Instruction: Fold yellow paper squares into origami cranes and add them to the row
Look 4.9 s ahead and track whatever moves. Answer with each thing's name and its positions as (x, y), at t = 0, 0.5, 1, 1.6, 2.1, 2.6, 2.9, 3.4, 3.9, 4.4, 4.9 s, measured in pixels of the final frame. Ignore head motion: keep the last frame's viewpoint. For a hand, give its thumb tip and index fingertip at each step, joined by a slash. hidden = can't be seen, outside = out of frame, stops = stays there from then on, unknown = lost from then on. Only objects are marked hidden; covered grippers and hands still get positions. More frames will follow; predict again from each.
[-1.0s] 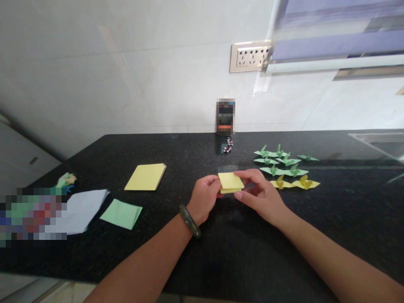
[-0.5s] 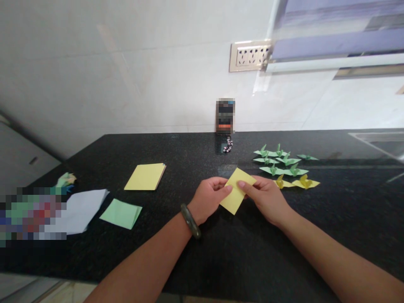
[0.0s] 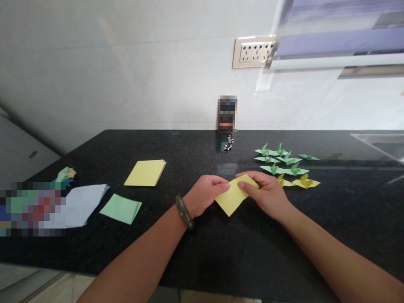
folded yellow origami paper: (235, 194) (229, 196) (227, 195) (227, 197) (228, 197) (228, 197) (228, 202) (229, 201) (230, 206) (227, 191) (247, 198)
left hand: (233, 187)/(234, 191) (229, 184)/(231, 187) (228, 183)/(229, 185) (232, 183)/(228, 187) (232, 184)/(229, 189) (230, 177)/(230, 189) (237, 189)/(230, 191) (234, 188)/(231, 192) (234, 193)/(233, 197) (229, 180)/(227, 185) (246, 198)/(241, 203)
right hand: (240, 184)/(236, 179) (244, 191)/(232, 189) (244, 197)/(229, 194) (238, 184)/(236, 184) (234, 194)/(239, 200) (235, 195)/(241, 201) (235, 197)/(241, 202) (236, 197)/(242, 202) (237, 193)/(237, 200) (246, 179)/(245, 182) (238, 183)/(243, 189)

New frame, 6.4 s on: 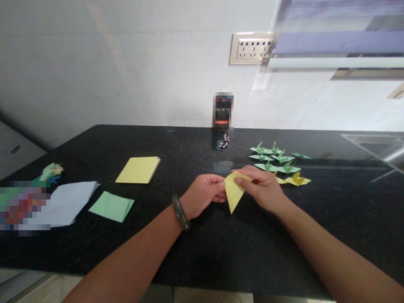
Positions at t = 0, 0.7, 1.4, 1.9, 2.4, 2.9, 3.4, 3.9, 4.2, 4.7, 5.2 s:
folded yellow origami paper: (234, 190) (233, 194) (229, 195) (225, 191) (223, 191) (224, 192) (224, 190) (223, 190) (223, 190) (224, 194) (227, 199)
left hand: (231, 183)/(233, 187) (229, 185)/(231, 188) (229, 186)/(231, 189) (225, 182)/(228, 183) (225, 179)/(226, 183) (226, 180)/(226, 184) (228, 185)/(227, 181) (226, 180)/(226, 184) (227, 176)/(226, 184) (228, 182)/(226, 188) (229, 184)/(227, 191)
right hand: (237, 180)/(231, 175) (240, 188)/(234, 194) (240, 184)/(233, 185) (237, 192)/(225, 190) (234, 196)/(222, 191) (228, 189)/(231, 196) (228, 188)/(234, 194) (227, 191)/(234, 196) (227, 189)/(235, 196) (226, 193)/(231, 199) (229, 191)/(231, 199)

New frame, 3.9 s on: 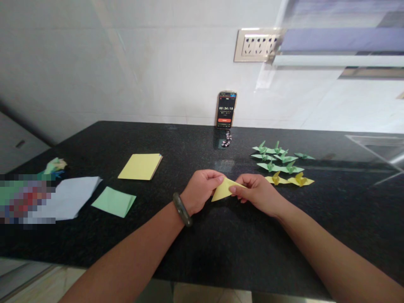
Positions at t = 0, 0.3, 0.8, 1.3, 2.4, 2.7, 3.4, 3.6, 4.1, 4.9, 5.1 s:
folded yellow origami paper: (225, 189) (225, 188) (225, 192) (229, 197) (227, 183) (240, 195) (231, 183) (233, 185) (233, 185) (233, 183) (239, 188)
left hand: (228, 179)/(228, 182) (229, 174)/(228, 183) (230, 180)/(228, 186) (231, 182)/(229, 189) (226, 174)/(223, 179) (243, 199)/(236, 202) (228, 173)/(227, 187) (230, 175)/(229, 188) (230, 174)/(227, 190) (228, 175)/(225, 190) (234, 181)/(229, 196)
right hand: (229, 189)/(236, 194) (229, 188)/(237, 194) (228, 192)/(233, 197) (231, 190)/(232, 198) (235, 177)/(240, 186) (239, 177)/(240, 189) (236, 182)/(230, 188) (238, 179)/(231, 184) (235, 185)/(231, 183) (235, 186)/(231, 180) (237, 191)/(233, 185)

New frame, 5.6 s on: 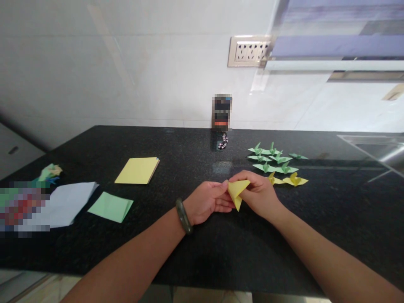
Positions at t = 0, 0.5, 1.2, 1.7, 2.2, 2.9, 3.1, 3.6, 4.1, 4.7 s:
folded yellow origami paper: (237, 192) (231, 193) (228, 188) (226, 186) (237, 196) stops
left hand: (231, 182)/(235, 195) (225, 182)/(233, 187) (229, 178)/(232, 181) (225, 175)/(232, 178) (240, 190)/(243, 192) (239, 189)/(243, 194) (240, 191)/(243, 195) (232, 185)/(236, 180) (231, 183)/(236, 183) (232, 185)/(238, 183)
right hand: (236, 187)/(231, 184) (232, 190)/(225, 186) (236, 187)/(229, 184) (235, 187)/(229, 173) (231, 191)/(227, 184) (233, 192)/(229, 182) (233, 193)/(229, 183) (235, 187)/(234, 178) (231, 190)/(231, 184) (233, 192)/(230, 183)

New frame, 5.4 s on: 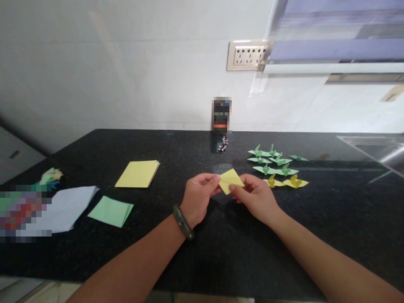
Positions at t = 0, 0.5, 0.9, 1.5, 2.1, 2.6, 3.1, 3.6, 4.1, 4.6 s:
folded yellow origami paper: (231, 181) (232, 184) (233, 186) (231, 189) (234, 186) (236, 182) (232, 175) (238, 187) (227, 175) (229, 188)
left hand: (223, 176)/(222, 179) (236, 190)/(234, 194) (238, 192)/(234, 197) (230, 185)/(225, 193) (234, 187)/(231, 197) (234, 190)/(232, 197) (233, 187)/(230, 193) (240, 198)/(237, 200) (229, 183)/(228, 187) (225, 180)/(227, 182)
right hand: (229, 187)/(233, 190) (232, 187)/(234, 188) (239, 179)/(238, 188) (236, 181)/(236, 192) (240, 179)/(241, 190) (240, 176)/(241, 184) (232, 184)/(234, 192) (233, 186)/(238, 189) (235, 179)/(234, 187) (235, 181)/(235, 178)

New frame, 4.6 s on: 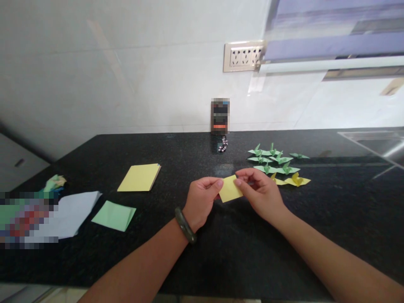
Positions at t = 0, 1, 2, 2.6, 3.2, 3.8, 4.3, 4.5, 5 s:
left hand: (226, 181)/(227, 182) (228, 183)/(231, 184) (229, 185)/(230, 182) (228, 182)/(232, 179) (232, 186)/(238, 183) (231, 188)/(237, 183) (231, 187)/(236, 182) (231, 187)/(236, 184) (230, 185)/(231, 183)
right hand: (235, 181)/(236, 178) (238, 183)/(235, 180) (236, 187)/(233, 181) (237, 184)/(238, 185) (236, 186)/(235, 188) (237, 185)/(235, 187) (236, 186)/(235, 188) (234, 189)/(233, 188) (235, 188)/(234, 192)

